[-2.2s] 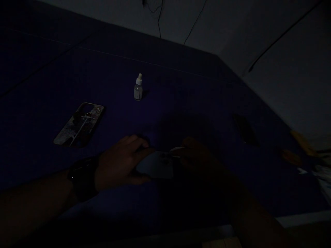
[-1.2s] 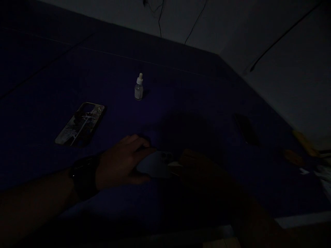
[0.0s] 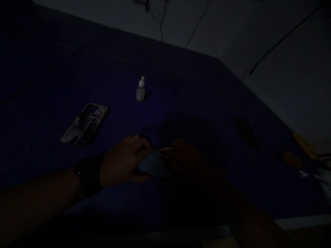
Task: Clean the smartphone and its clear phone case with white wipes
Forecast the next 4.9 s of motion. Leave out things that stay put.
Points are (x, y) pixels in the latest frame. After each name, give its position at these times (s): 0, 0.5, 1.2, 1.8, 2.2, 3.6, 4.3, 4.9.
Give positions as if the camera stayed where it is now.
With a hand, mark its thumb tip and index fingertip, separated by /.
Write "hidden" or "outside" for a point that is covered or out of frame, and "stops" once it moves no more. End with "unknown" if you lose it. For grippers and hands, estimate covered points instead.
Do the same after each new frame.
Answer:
blue smartphone: (155, 164) (154, 165) (155, 166) (155, 166) (155, 166) (152, 162) (149, 160) (152, 158)
white wipe: (166, 150) (171, 150) (179, 163) (174, 166) (168, 166) (179, 154) (189, 159) (171, 163)
right hand: (171, 157)/(161, 156) (177, 158)/(164, 155) (184, 169)/(171, 165) (182, 173)/(168, 169) (177, 172)/(164, 169) (179, 165)/(169, 160) (182, 165)/(169, 163) (172, 162)/(160, 159)

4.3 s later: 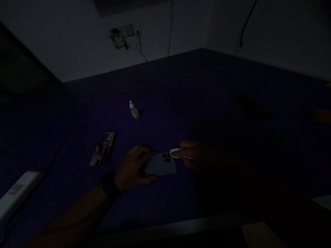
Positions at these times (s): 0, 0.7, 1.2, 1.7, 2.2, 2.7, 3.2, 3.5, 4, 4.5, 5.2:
blue smartphone: (160, 165) (162, 163) (170, 162) (165, 159) (165, 159) (165, 159) (159, 161) (160, 159) (154, 151) (150, 140) (147, 149)
clear patterned phone case: (103, 149) (103, 149) (103, 149) (103, 143) (113, 141) (163, 162) (157, 163) (158, 162) (151, 154) (143, 144) (134, 156)
white wipe: (175, 152) (167, 156) (179, 135) (178, 136) (177, 137) (178, 137) (179, 139) (180, 139) (185, 142) stops
left hand: (157, 179)/(159, 155) (159, 181)/(159, 155) (160, 180)/(158, 155) (119, 154)/(109, 147) (112, 159)/(110, 145) (146, 181)/(161, 156) (139, 184)/(152, 154) (141, 186)/(152, 156) (144, 179)/(141, 155) (127, 146)/(138, 142) (113, 167)/(125, 148)
right hand: (182, 160)/(171, 162) (175, 161)/(164, 161) (182, 139)/(175, 139) unknown

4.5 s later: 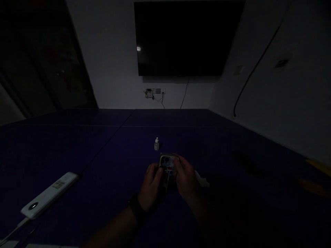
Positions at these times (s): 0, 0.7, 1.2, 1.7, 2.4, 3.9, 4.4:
blue smartphone: (168, 171) (167, 177) (169, 182) (171, 185) (157, 175) (168, 185) (164, 180)
clear patterned phone case: (168, 171) (167, 176) (168, 181) (170, 184) (157, 175) (167, 184) (164, 179)
left hand: (162, 168)/(165, 168) (158, 178)/(163, 168) (161, 183)/(159, 179) (162, 184)/(166, 179) (145, 163)/(148, 163) (161, 184)/(164, 182) (157, 181)/(159, 173)
right hand: (174, 158)/(170, 155) (172, 177)/(169, 176) (175, 176)/(172, 177) (161, 189)/(165, 180) (164, 178)/(170, 164) (163, 189)/(168, 182) (168, 178)/(170, 176)

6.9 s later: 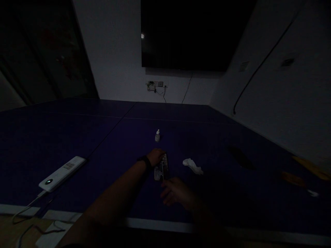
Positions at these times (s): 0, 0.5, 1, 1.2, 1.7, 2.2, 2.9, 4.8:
white wipe: (193, 166) (193, 166) (186, 164) (188, 160) (188, 155) (188, 152) (187, 154) (189, 156)
left hand: (167, 158)/(167, 154) (160, 156)/(160, 151) (141, 155)/(142, 149) (141, 155)/(141, 149) (141, 155)/(141, 149) (141, 155)/(141, 149) (141, 155)/(141, 149) (157, 163)/(156, 159)
right hand: (161, 181)/(162, 187) (164, 185)/(164, 189) (184, 165)/(184, 164) (185, 159)/(185, 158) (192, 149)/(193, 149) (177, 159)/(179, 152) (191, 153)/(191, 151) (162, 162)/(163, 160)

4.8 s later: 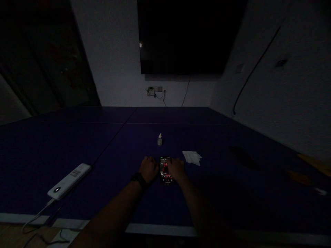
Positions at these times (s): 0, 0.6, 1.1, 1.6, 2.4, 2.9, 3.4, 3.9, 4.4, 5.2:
blue smartphone: (165, 169) (166, 171) (166, 171) (163, 162) stops
clear patterned phone case: (165, 170) (166, 172) (166, 172) (163, 163) stops
left hand: (161, 167)/(159, 163) (150, 163)/(150, 156) (159, 166)/(159, 165) (155, 154)/(162, 152) (160, 158)/(160, 152) (161, 158)/(161, 152) (160, 157)/(162, 152) (161, 158)/(163, 153) (162, 158)/(165, 154) (160, 157)/(161, 151)
right hand: (166, 166)/(166, 163) (184, 162)/(180, 161) (171, 166)/(173, 172) (173, 156)/(166, 156) (173, 157)/(163, 158) (172, 156)/(164, 159) (168, 157)/(162, 158) (168, 157)/(164, 156) stops

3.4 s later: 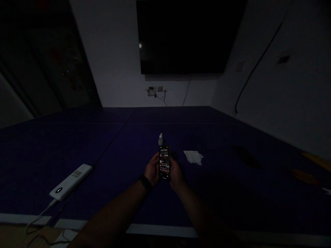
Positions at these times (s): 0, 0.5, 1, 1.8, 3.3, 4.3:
blue smartphone: (164, 163) (165, 163) (165, 163) (165, 163) (167, 168) (168, 170)
left hand: (161, 157)/(163, 152) (162, 158)/(164, 153) (163, 158)/(166, 154) (161, 157)/(162, 151) (168, 167)/(167, 172) (168, 170)/(166, 176)
right hand: (169, 156)/(163, 157) (169, 157)/(165, 156) (168, 157)/(165, 155) (170, 155)/(166, 153) (167, 166)/(166, 171) (171, 167)/(170, 175)

